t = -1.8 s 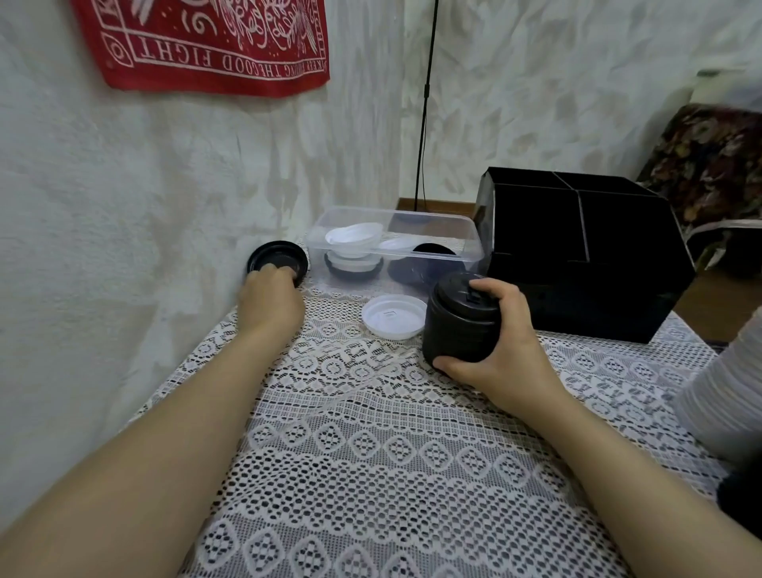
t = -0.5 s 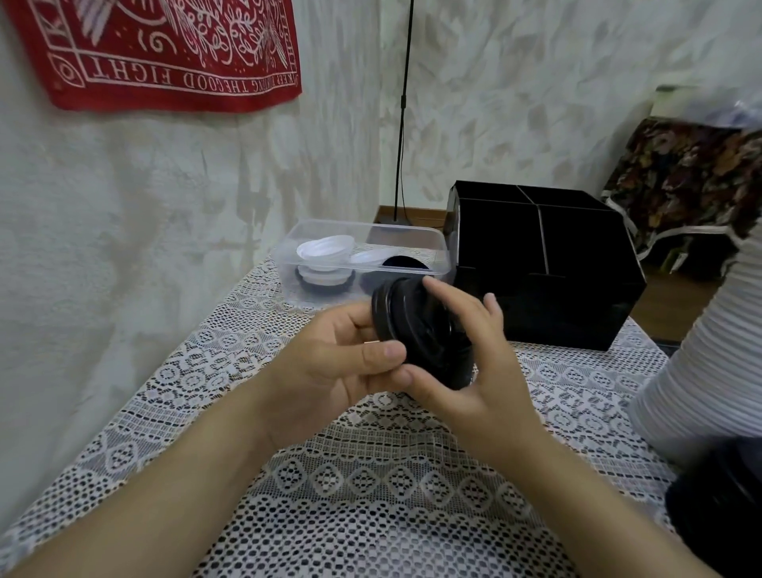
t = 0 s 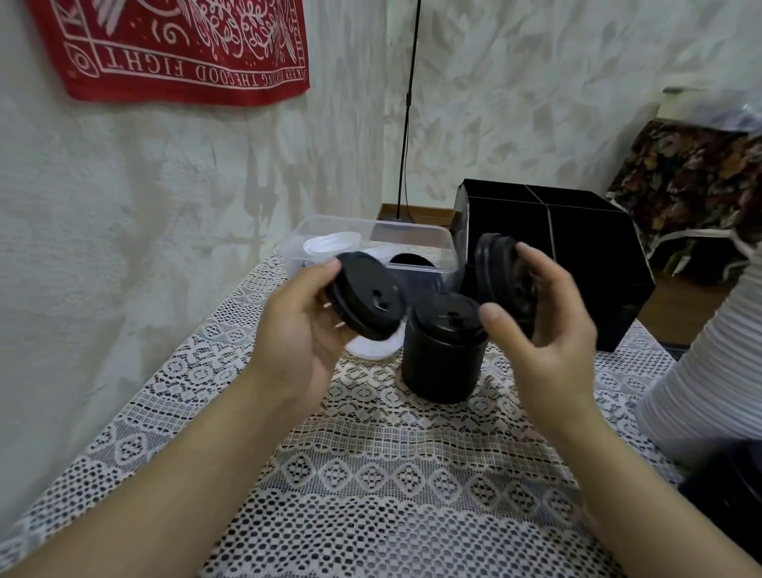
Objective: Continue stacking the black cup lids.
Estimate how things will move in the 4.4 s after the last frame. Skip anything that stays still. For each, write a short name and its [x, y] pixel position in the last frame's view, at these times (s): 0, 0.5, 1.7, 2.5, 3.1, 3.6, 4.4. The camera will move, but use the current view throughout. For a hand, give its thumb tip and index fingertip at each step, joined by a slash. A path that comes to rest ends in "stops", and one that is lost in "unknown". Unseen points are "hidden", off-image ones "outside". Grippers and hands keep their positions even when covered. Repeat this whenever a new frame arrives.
short stack of black cup lids: [443, 352] [443, 352] [443, 352] [447, 361] [449, 354] [448, 350] [557, 360]
black cup lid: [366, 294] [367, 289] [463, 303] [452, 313] [450, 320] [450, 320] [553, 319]
black cup lid: [504, 277] [453, 312] [440, 319] hidden hidden hidden hidden
left hand: [343, 265]/[371, 266] [348, 276]/[369, 278] [427, 322]/[431, 275] [416, 321]/[436, 296] [417, 331]/[433, 307] [431, 334]/[444, 296] [515, 342]/[542, 280]
right hand: [484, 310]/[513, 249] [451, 347]/[433, 302] [445, 337]/[456, 279] [426, 345]/[432, 297] [418, 364]/[446, 296] [416, 390]/[454, 297] [488, 410]/[557, 293]

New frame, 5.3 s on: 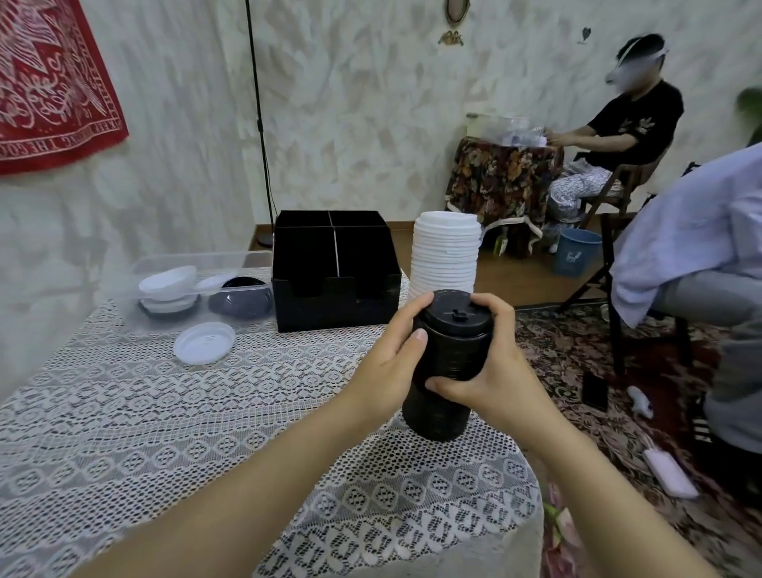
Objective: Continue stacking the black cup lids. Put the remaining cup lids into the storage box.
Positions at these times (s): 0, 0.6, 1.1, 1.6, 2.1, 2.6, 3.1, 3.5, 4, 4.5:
short stack of black cup lids: [452, 340] [451, 350] stops
black cup lid: [455, 313] [452, 324] [455, 333] [457, 330] [463, 326] stops
clear plastic storage box: [194, 292] [194, 292] [194, 292] [194, 292] [194, 292] [194, 292] [194, 292] [194, 292] [187, 309] [145, 368]
white cup lid: [204, 343] [204, 343] [204, 343] [204, 343] [204, 343] [204, 343] [204, 343] [209, 346] [238, 362] [257, 428]
left hand: [423, 329]/[439, 295] [424, 339]/[445, 309] [425, 344]/[448, 318] [425, 346]/[443, 313] [390, 367]/[384, 313] [235, 377]/[230, 327] [174, 355]/[172, 319] [183, 305]/[192, 275] [179, 317]/[183, 318] [156, 392]/[166, 387]
right hand: [424, 387]/[464, 299] [425, 392]/[464, 312] [426, 401]/[464, 324] [423, 398]/[476, 310] [443, 318]/[477, 256] [241, 359]/[244, 305] [195, 362]/[199, 331] [212, 359]/[214, 362] [247, 385]/[242, 382] [269, 475]/[259, 463]

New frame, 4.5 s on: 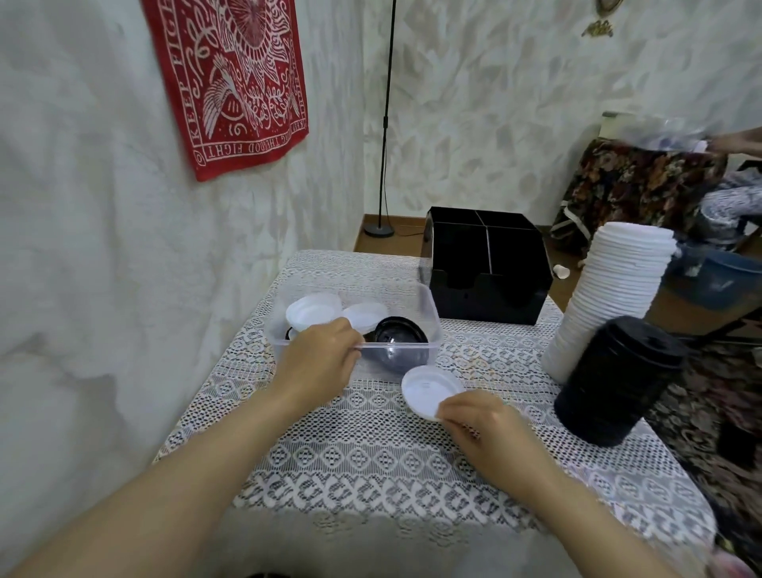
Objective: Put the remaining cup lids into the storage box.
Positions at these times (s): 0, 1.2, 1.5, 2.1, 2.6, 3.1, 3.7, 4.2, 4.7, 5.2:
clear plastic storage box: [355, 327] [377, 346] stops
white cup lid: [432, 392] [403, 453] [398, 450] [394, 442] [396, 444] [397, 446] [396, 468] stops
white cup lid: [364, 316] [364, 316] [364, 316] [367, 338] [372, 329] [426, 388] [398, 399] [418, 406] [395, 434] [397, 434]
left hand: [359, 346]/[362, 344] [401, 449]/[404, 392] [414, 479]/[407, 392] [416, 473]/[394, 385] [410, 476]/[396, 387] [422, 457]/[392, 381] [383, 410]/[379, 373] [381, 445]/[366, 375] [399, 471]/[370, 372] [395, 461]/[384, 393]
right hand: [441, 433]/[433, 422] [425, 417]/[409, 415] [411, 405]/[402, 401] [374, 346]/[373, 335] [396, 319]/[392, 326] [443, 349]/[422, 349] [404, 407]/[413, 356] [407, 437]/[418, 370] [388, 474]/[388, 407] [393, 467]/[391, 409]

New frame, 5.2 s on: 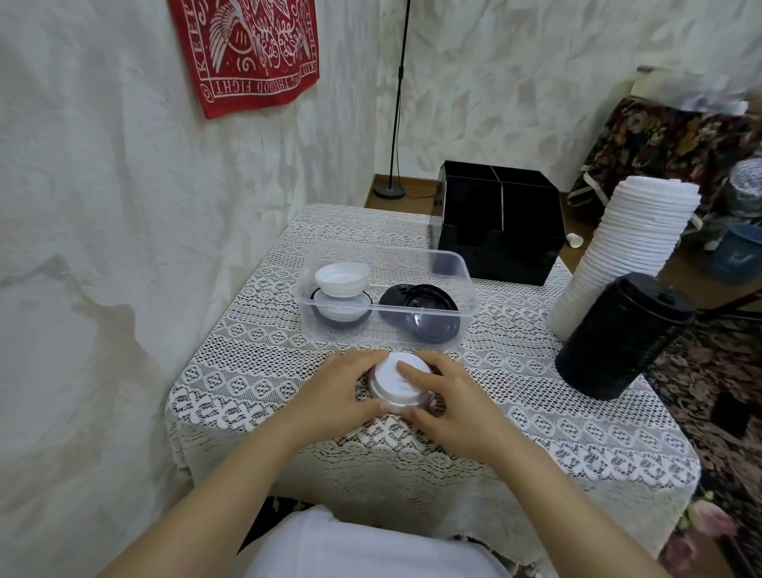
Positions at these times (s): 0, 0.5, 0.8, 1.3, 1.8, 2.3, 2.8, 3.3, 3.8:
white cup lid: [343, 280] [343, 280] [352, 279] [351, 280] [353, 247] [328, 380] [333, 379] [332, 368] [356, 374]
left hand: [398, 401]/[389, 340] [326, 268]/[334, 255] [343, 286]/[349, 275] [345, 286]/[344, 282] [329, 228]/[342, 235] [341, 324]/[352, 346] [362, 404]/[336, 339] [352, 400]/[342, 328] [358, 415]/[372, 328]
right hand: [396, 407]/[396, 356] [397, 410]/[402, 356] [397, 410]/[406, 353] [397, 409]/[407, 352] [398, 408]/[406, 352] [398, 409]/[406, 353] [397, 409]/[406, 353] [398, 409]/[407, 352] [417, 376]/[412, 335]

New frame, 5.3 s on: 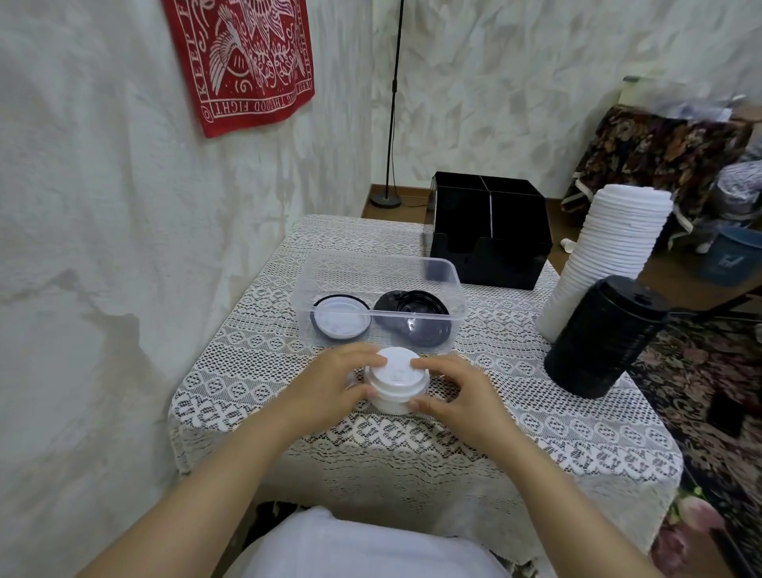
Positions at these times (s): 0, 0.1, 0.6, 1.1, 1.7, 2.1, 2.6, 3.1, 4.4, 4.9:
white cup lid: [341, 388] [341, 388] [341, 388] [331, 370] [400, 366] [397, 375] stops
white cup lid: [342, 317] [342, 317] [342, 317] [342, 317] [342, 317] [342, 317] [342, 317] [340, 325] [357, 251] [385, 337]
left hand: [376, 386]/[390, 351] [375, 389]/[389, 354] [368, 394]/[372, 334] [351, 398]/[329, 332] [410, 395]/[387, 336] [397, 398]/[389, 346] [339, 288]/[345, 279] [379, 326]/[351, 322] [339, 247]/[347, 259] [354, 342]/[373, 338]
right hand: [407, 406]/[408, 360] [405, 410]/[407, 366] [399, 406]/[405, 369] [399, 408]/[404, 365] [413, 387]/[417, 346] [410, 397]/[417, 357] [401, 398]/[408, 349] [402, 398]/[409, 350] [402, 398]/[410, 351] [398, 392]/[441, 313]

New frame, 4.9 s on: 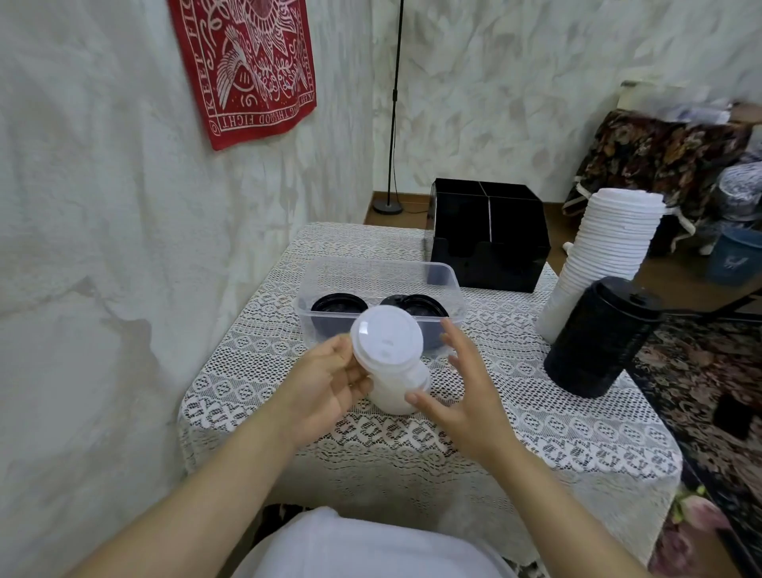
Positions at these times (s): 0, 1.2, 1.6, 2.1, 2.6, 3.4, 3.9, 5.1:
white cup lid: [387, 338] [397, 370] [398, 374] [399, 380] [400, 379] [482, 368] [499, 354] [499, 354]
left hand: [356, 344]/[375, 340] [402, 394]/[381, 339] [396, 399]/[379, 356] [398, 407]/[378, 355] [398, 416]/[382, 356] [472, 401]/[466, 343] [495, 379]/[481, 325] [424, 312]/[425, 313]
right hand: [400, 391]/[440, 315] [410, 385]/[405, 361] [400, 404]/[406, 364] [401, 412]/[406, 369] [398, 420]/[406, 368] [485, 409]/[483, 357] [497, 386]/[500, 335] [503, 380]/[506, 333]

